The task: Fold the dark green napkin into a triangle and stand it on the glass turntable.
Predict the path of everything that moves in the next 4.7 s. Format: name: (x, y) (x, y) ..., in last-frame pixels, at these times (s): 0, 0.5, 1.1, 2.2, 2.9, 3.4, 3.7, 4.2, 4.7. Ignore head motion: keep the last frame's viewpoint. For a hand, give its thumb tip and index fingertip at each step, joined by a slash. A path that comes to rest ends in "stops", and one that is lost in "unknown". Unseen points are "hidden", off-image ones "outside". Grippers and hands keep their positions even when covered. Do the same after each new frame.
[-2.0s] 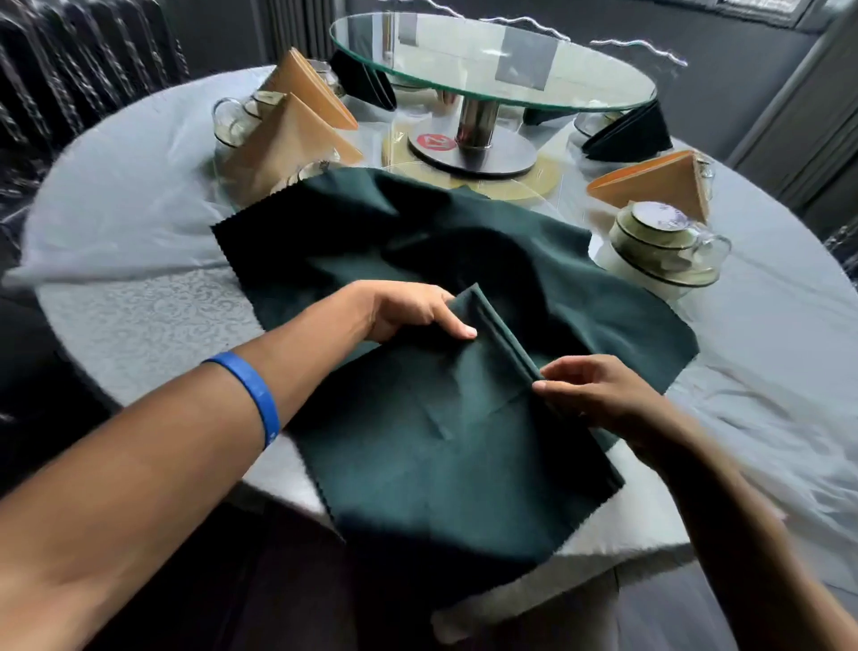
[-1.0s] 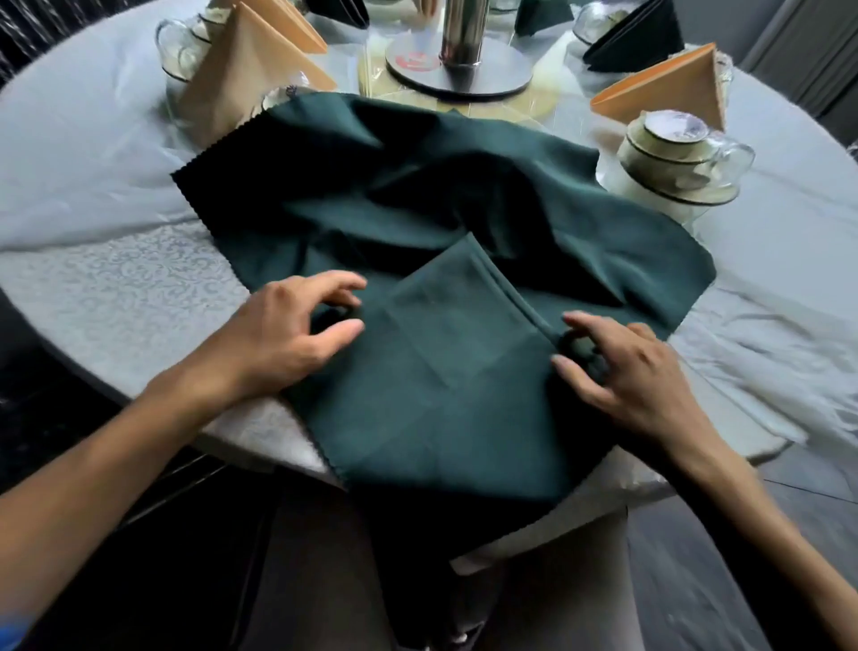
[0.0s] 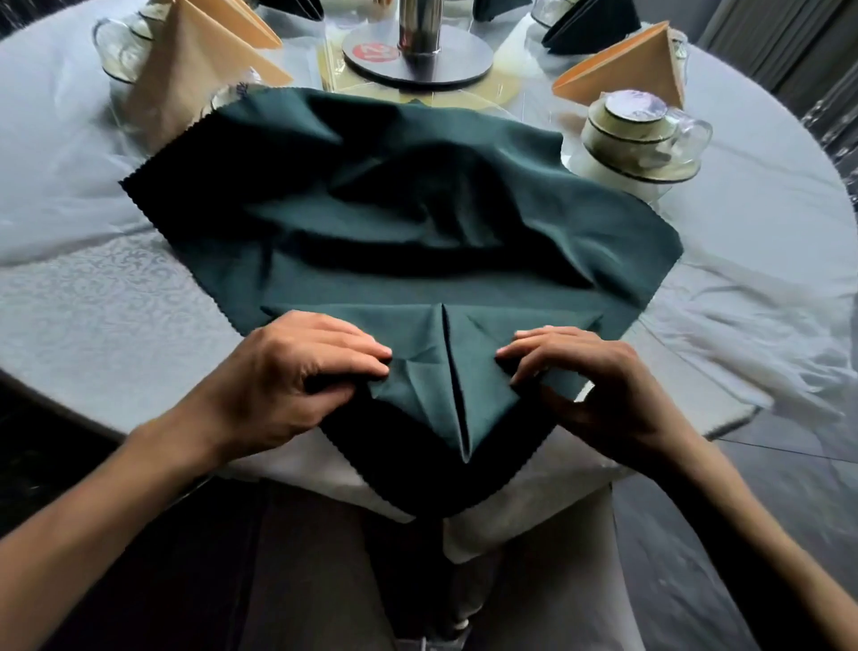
dark green napkin: (446, 369) (440, 368) (438, 342) (438, 349) (444, 347) (444, 346) (455, 366) (463, 384) (471, 375)
left hand: (362, 381)/(383, 373) (360, 374)/(379, 369) (454, 431)/(437, 363) (335, 308)/(329, 273) (459, 312)/(443, 312) (434, 315)/(471, 314) (434, 315)/(482, 309) (450, 344)/(460, 304) (405, 444)/(409, 412)
right hand: (522, 387)/(519, 387) (513, 386)/(498, 385) (471, 397)/(451, 355) (422, 425)/(425, 380) (418, 438)/(424, 379) (416, 438)/(423, 378) (430, 409)/(499, 312) (499, 347)/(484, 301) (581, 414)/(567, 381)

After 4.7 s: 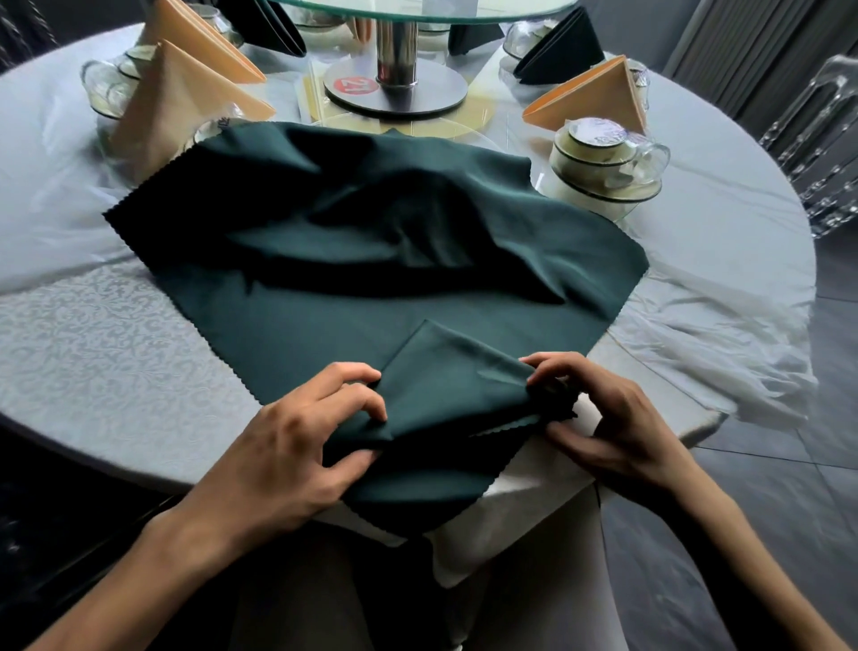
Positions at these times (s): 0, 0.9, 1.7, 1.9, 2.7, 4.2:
dark green napkin: (442, 389) (434, 382) (434, 390) (434, 389) (493, 361) (507, 226)
dark green napkin: (391, 268) (391, 268) (391, 268) (391, 268) (391, 268) (381, 299)
left hand: (377, 459)/(382, 428) (374, 426)/(375, 403) (401, 387)/(408, 339) (403, 398)/(404, 388) (435, 384)/(439, 296) (350, 193)/(378, 134)
right hand: (551, 424)/(536, 393) (549, 408)/(557, 409) (522, 397)/(516, 337) (513, 395)/(526, 350) (526, 327)/(506, 327) (528, 263)/(547, 283)

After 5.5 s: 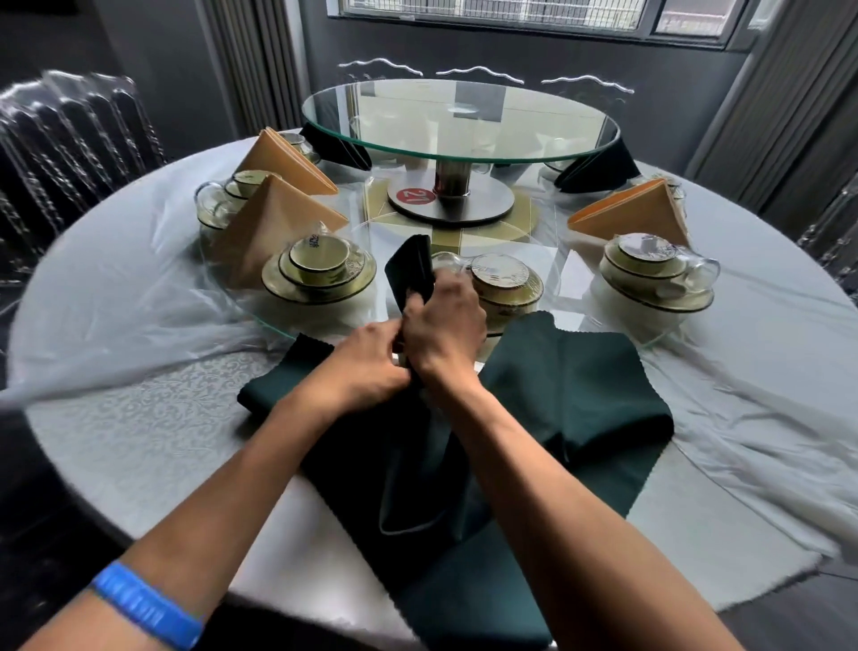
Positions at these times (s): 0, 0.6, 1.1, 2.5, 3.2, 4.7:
dark green napkin: (410, 275) (408, 286) (392, 280) (293, 253) stops
dark green napkin: (463, 463) (463, 463) (463, 463) (463, 463) (463, 463) (497, 472)
round glass turntable: (449, 234) (449, 234) (449, 234) (459, 245) (466, 245) (466, 245)
left hand: (422, 371)/(426, 346) (379, 327)/(377, 312) (351, 335)/(345, 304) (414, 382)/(412, 352) (412, 380)/(401, 340) (371, 325)/(362, 319)
right hand: (415, 284)/(427, 286) (409, 329)/(424, 334) (409, 346)/(426, 342) (527, 374)/(525, 371) (554, 352)/(603, 299) (686, 343)/(627, 311)

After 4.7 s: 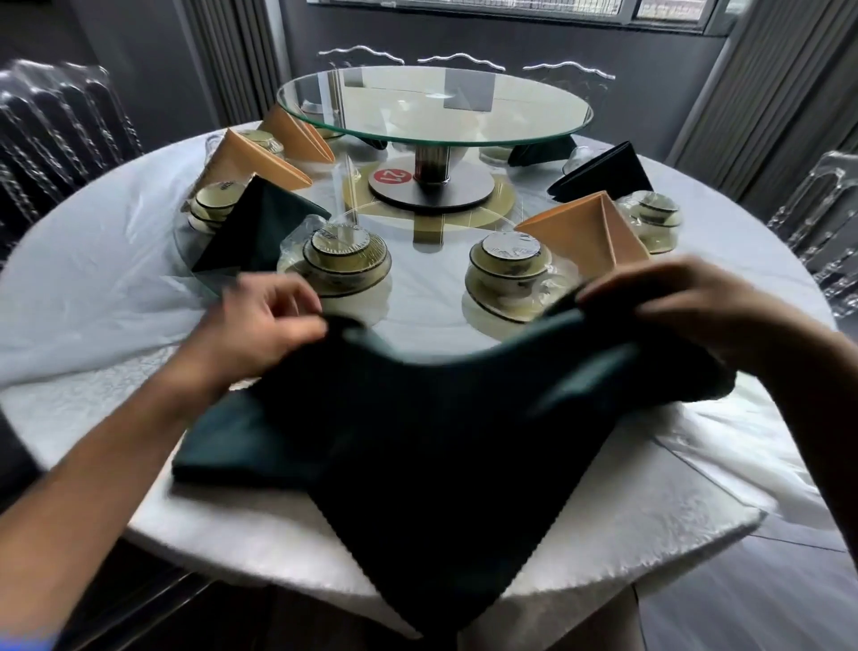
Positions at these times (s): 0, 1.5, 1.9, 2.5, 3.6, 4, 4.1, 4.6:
dark green napkin: (449, 436) (444, 358) (444, 352) (442, 392) (434, 378) (434, 376) (434, 375) (455, 358)
left hand: (332, 302)/(322, 296) (388, 488)/(386, 477) (400, 459)/(389, 460) (258, 390)/(243, 363) (385, 458)/(398, 419) (380, 438)/(389, 441) (385, 429)/(386, 443) (411, 384)/(407, 402)
right hand: (628, 312)/(572, 283) (516, 519)/(495, 454) (544, 455)/(522, 430) (533, 481)/(552, 490) (594, 354)/(618, 333) (602, 349)/(616, 352) (621, 343)/(636, 352) (677, 364)/(690, 343)

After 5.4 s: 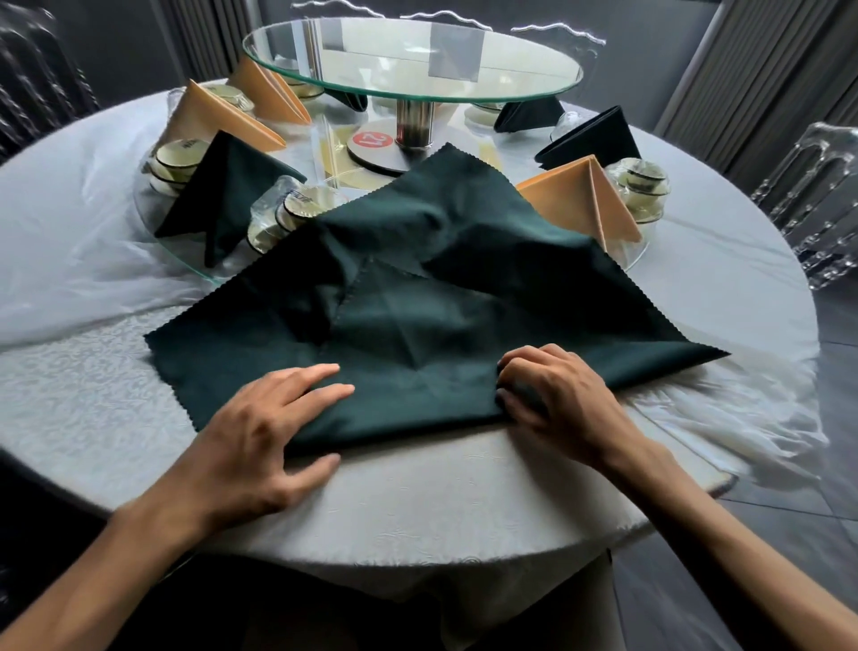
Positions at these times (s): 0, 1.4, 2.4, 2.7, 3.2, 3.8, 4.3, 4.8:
dark green napkin: (429, 322) (433, 349) (426, 347) (422, 349) (408, 368) (410, 369) (414, 362) (416, 377)
left hand: (319, 455)/(347, 396) (354, 451)/(353, 446) (368, 435)/(371, 384) (338, 441)/(356, 421) (337, 458)/(335, 385) (326, 440)/(332, 365) (368, 450)/(384, 426) (395, 457)/(382, 411)
right hand: (499, 396)/(502, 392) (474, 427)/(469, 389) (462, 432)/(458, 368) (500, 448)/(464, 408) (470, 441)/(464, 373) (469, 429)/(467, 366) (499, 463)/(480, 424) (483, 450)/(480, 382)

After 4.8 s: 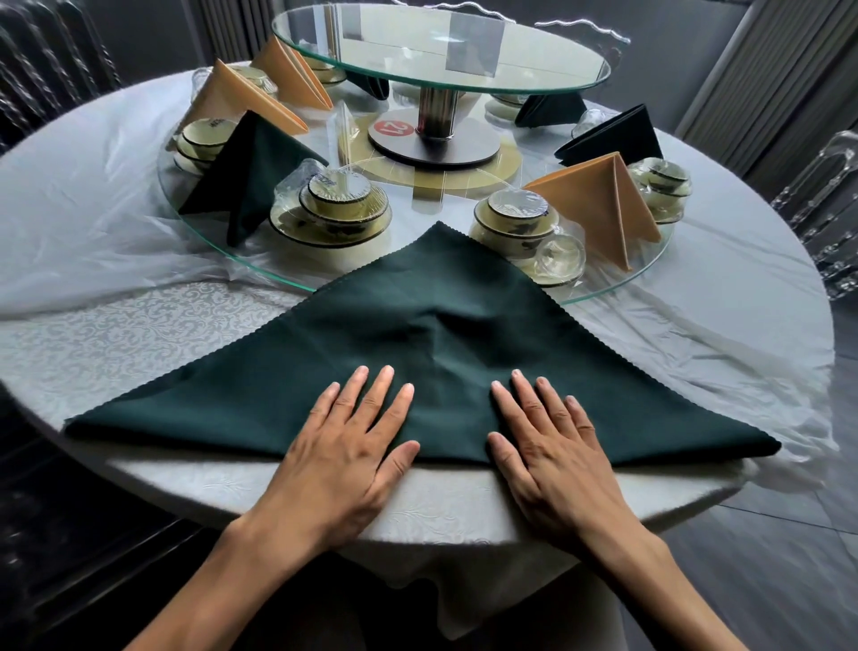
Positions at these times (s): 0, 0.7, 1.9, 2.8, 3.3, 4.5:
dark green napkin: (433, 362) (433, 362) (439, 363) (429, 379) (451, 373) (452, 380)
left hand: (410, 439)/(397, 395) (420, 446)/(413, 398) (149, 445)/(167, 379) (229, 224)/(236, 215) (385, 258)/(357, 259) (293, 347)/(281, 318)
right hand: (498, 436)/(496, 371) (456, 440)/(470, 397) (475, 441)/(486, 394) (395, 489)/(392, 458) (405, 463)/(410, 458) (384, 500)/(401, 438)

